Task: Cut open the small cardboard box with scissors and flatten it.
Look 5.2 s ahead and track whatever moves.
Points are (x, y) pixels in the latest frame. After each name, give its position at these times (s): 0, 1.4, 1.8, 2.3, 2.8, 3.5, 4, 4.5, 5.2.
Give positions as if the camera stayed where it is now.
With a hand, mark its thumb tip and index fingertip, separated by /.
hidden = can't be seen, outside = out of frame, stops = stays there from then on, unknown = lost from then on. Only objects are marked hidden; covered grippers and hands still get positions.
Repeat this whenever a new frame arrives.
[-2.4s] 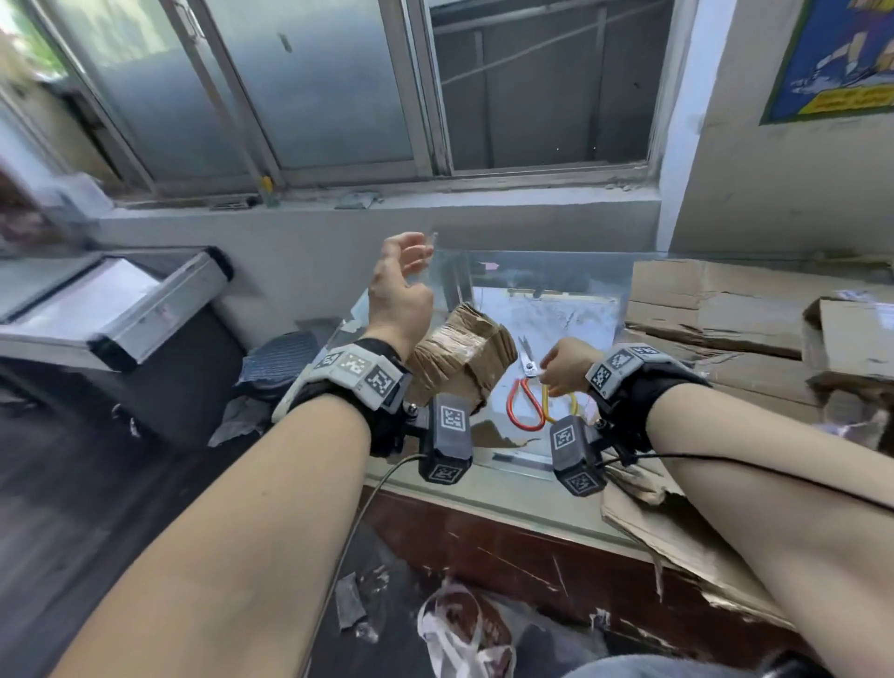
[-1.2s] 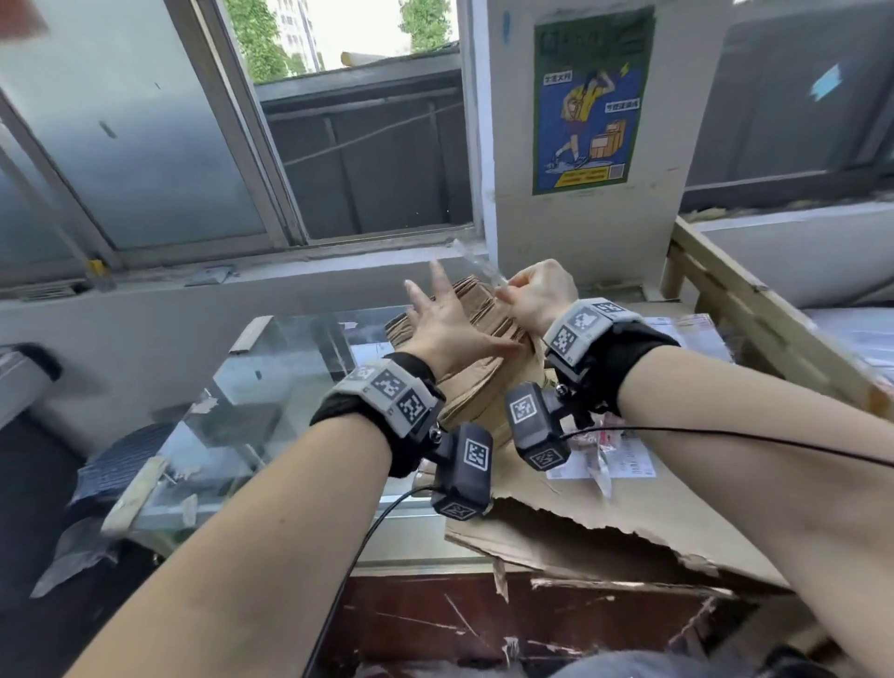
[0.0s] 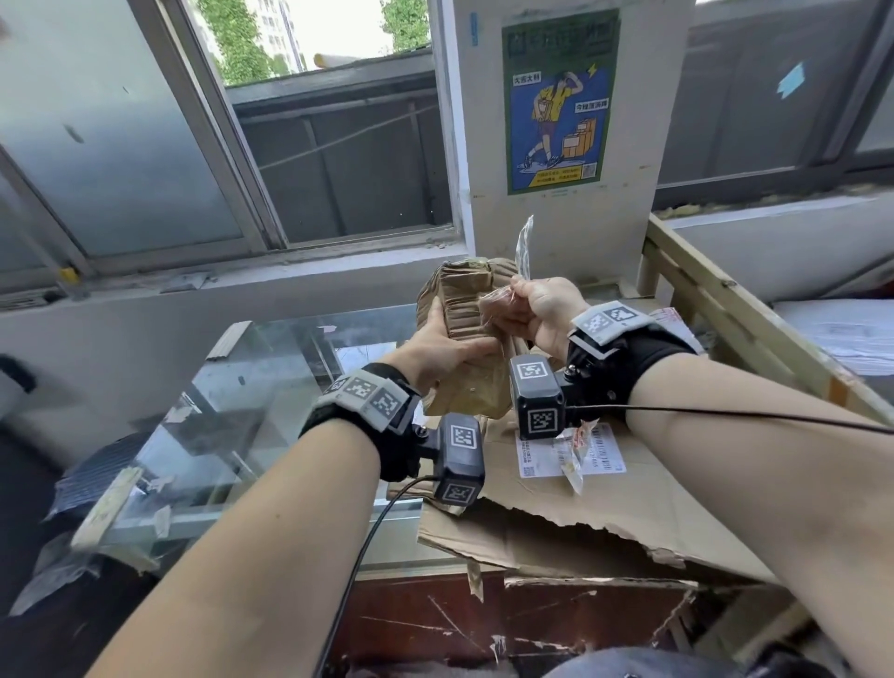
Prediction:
small cardboard box: (471, 328) (467, 341) (460, 338) (468, 346) (468, 331) (481, 335) (479, 339) (477, 333) (479, 341)
left hand: (503, 346)/(458, 302) (483, 310)/(467, 326) (453, 303)/(436, 322) (455, 320)/(446, 320) (437, 328)/(432, 311) (474, 327)/(462, 299) (470, 330)/(462, 300) (460, 324)/(444, 298) (442, 333)/(443, 297)
right hand: (513, 280)/(500, 292) (473, 301)/(468, 296) (467, 320)/(501, 308) (493, 315)/(515, 306) (504, 287)/(519, 287) (510, 290)/(521, 305) (511, 291)/(507, 296) (465, 333)/(505, 257) (508, 301)/(518, 287)

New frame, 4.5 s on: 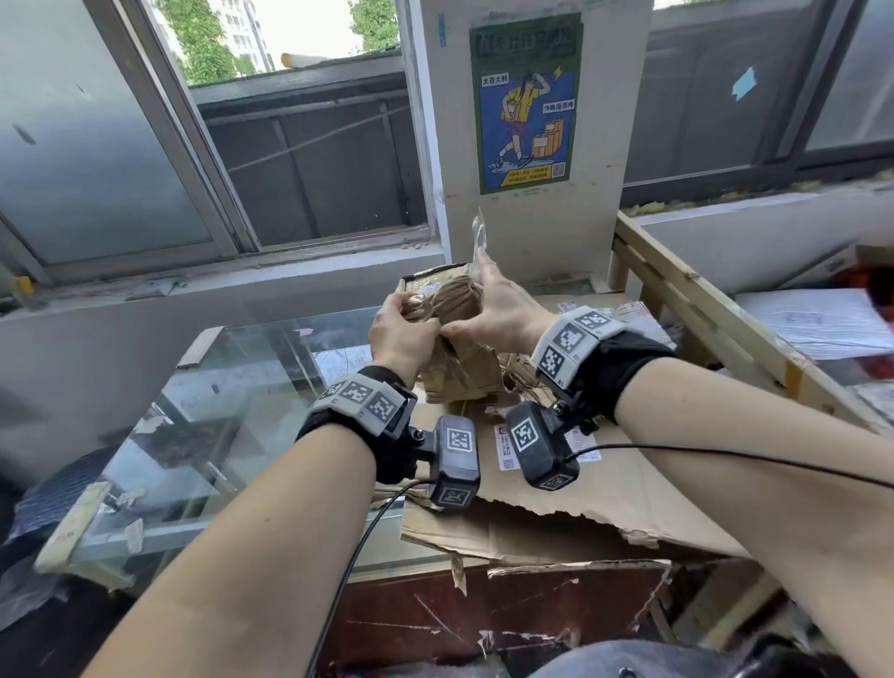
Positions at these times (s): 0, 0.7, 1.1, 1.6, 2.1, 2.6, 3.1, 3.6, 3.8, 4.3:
small cardboard box: (453, 328) (454, 337) (455, 340) (455, 321) (459, 355) (454, 358) (442, 343) (426, 347) (407, 338) (347, 367)
left hand: (436, 321)/(419, 296) (418, 331)/(418, 295) (404, 343)/(422, 306) (419, 333)/(410, 301) (432, 342)/(446, 318) (432, 346)/(440, 303) (396, 326)/(401, 337) (365, 361)/(384, 336) (366, 354)/(352, 331) (292, 356)/(281, 370)
right hand: (440, 329)/(478, 254) (482, 297)/(492, 283) (489, 324)/(486, 310) (439, 359)/(440, 300) (462, 329)/(467, 319) (466, 321)/(467, 321) (480, 290)/(477, 297) (454, 289)/(453, 294) (434, 287)/(436, 294) (364, 281)/(375, 293)

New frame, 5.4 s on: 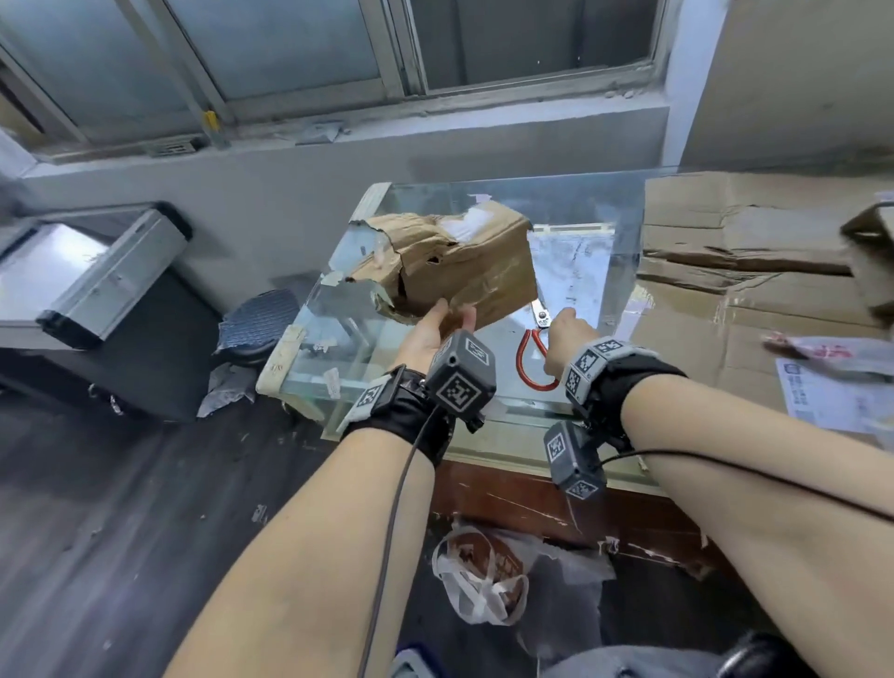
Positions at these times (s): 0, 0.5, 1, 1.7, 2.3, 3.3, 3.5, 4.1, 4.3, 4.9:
small cardboard box: (450, 263) (482, 237) (509, 237) (534, 232) (556, 238) (566, 241) (592, 241) (617, 224) (584, 232) (531, 278)
red and yellow scissors: (541, 340) (587, 290) (648, 326) (625, 328) (623, 325) (636, 336) (622, 327) (616, 317) (618, 323) (699, 283)
left hand: (452, 299)/(461, 310) (490, 303)/(497, 304) (527, 291)/(528, 300) (523, 301)/(531, 304) (517, 297)/(525, 300) (529, 289)/(535, 304) (545, 284)/(556, 306) (541, 303)/(553, 308) (512, 289)/(521, 290) (455, 279)/(460, 253)
right hand: (555, 360)/(569, 329) (543, 284)/(567, 306) (636, 329)/(657, 358) (580, 336)/(620, 358) (590, 336)/(608, 350) (629, 356)/(618, 365) (581, 328)/(599, 352) (585, 319)/(619, 348) (568, 335)/(605, 360) (667, 278)/(671, 291)

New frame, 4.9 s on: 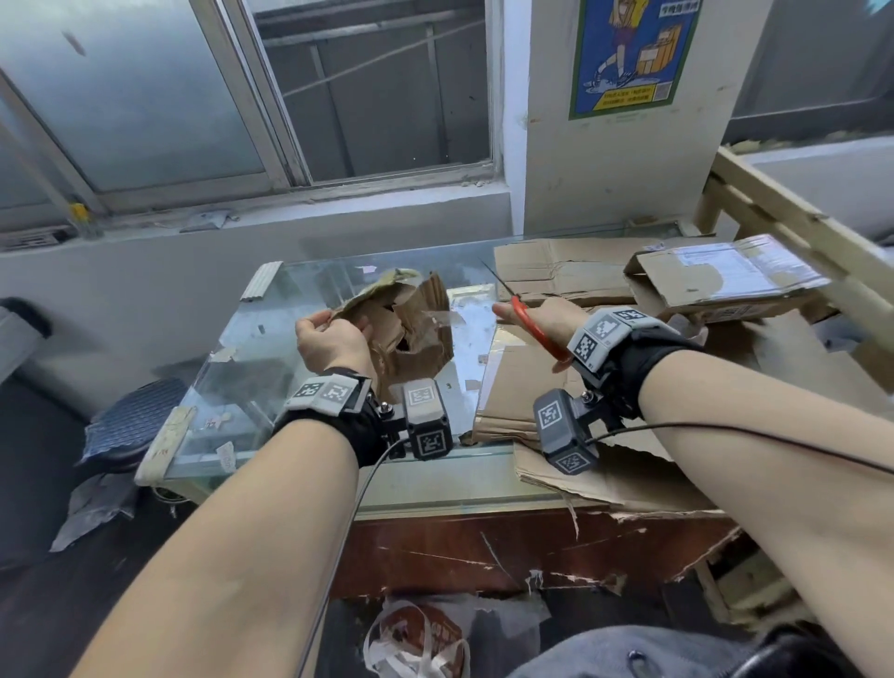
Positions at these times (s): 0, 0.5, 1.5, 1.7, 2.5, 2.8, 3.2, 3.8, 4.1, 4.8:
small cardboard box: (402, 326) (432, 329) (411, 308) (387, 309) (393, 297) (414, 293) (415, 300) (404, 299) (374, 302) (348, 309)
red and yellow scissors: (525, 315) (494, 290) (497, 313) (504, 330) (471, 333) (469, 324) (472, 329) (461, 328) stops
left hand: (337, 334)/(337, 311) (377, 313)/(384, 291) (441, 346)/(405, 275) (435, 348)/(382, 278) (379, 299)/(370, 291) (391, 307)/(390, 293) (392, 307)/(389, 294) (361, 302)/(358, 293) (334, 309)/(334, 295) (317, 312)/(317, 298)
right hand: (500, 313)/(510, 324) (479, 328)/(499, 293) (473, 283)/(472, 347) (478, 291)/(475, 367) (458, 286)/(444, 378) (459, 272)/(452, 361) (455, 283)/(480, 354) (433, 290)/(463, 357) (425, 315)/(450, 379) (432, 354)/(457, 368)

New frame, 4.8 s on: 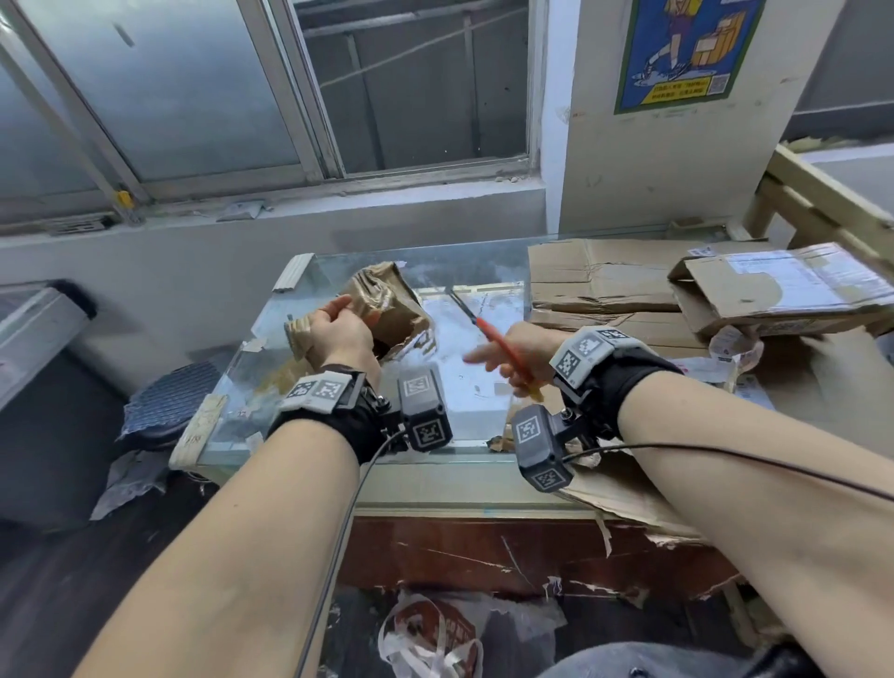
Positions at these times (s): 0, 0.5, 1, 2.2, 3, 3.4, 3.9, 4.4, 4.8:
small cardboard box: (380, 308) (386, 311) (394, 318) (539, 280) (650, 286) (647, 277) (646, 274) (649, 246) (647, 243)
red and yellow scissors: (492, 338) (475, 376) (467, 428) stops
left hand: (348, 309)/(350, 296) (371, 297)/(347, 294) (382, 311)/(361, 294) (518, 253)/(505, 237) (664, 308)/(597, 187) (640, 290)/(571, 248) (574, 233)/(561, 261) (599, 213)/(588, 221) (610, 214)/(598, 188)
right hand: (464, 358)/(489, 373) (460, 392)/(486, 388) (485, 370)/(487, 372) (570, 279)/(588, 276) (677, 209)/(681, 227) (691, 205)/(699, 239) (703, 196)/(716, 226) (656, 239)/(733, 229) (664, 259)/(662, 265)

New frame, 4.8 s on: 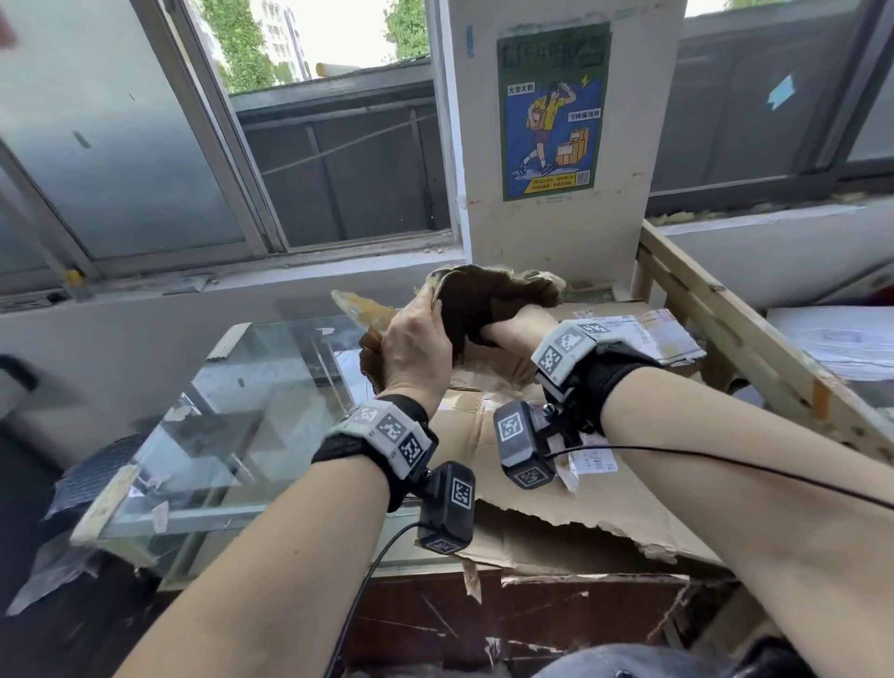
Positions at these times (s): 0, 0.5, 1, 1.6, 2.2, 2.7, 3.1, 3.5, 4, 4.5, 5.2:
small cardboard box: (475, 319) (487, 317) (463, 319) (462, 297) (453, 313) (447, 343) (464, 344) (467, 346) (485, 356) (481, 359) (475, 355)
left hand: (433, 300)/(430, 278) (436, 293)/(440, 279) (410, 346)/(383, 290) (431, 337)/(415, 288) (465, 274)/(425, 318) (404, 307)/(394, 307) (438, 334)/(438, 318) (471, 357)/(448, 341) (491, 361)/(454, 313) (498, 399)/(461, 307) (492, 325)/(463, 315)
right hand: (491, 331)/(499, 334) (535, 299)/(535, 309) (532, 315)/(500, 277) (521, 313)/(510, 256) (497, 337)/(473, 291) (494, 427)/(468, 342) (496, 329)/(496, 279) (505, 343)/(509, 340) (486, 348)/(512, 350) (489, 316)/(497, 312) (483, 305)/(483, 287)

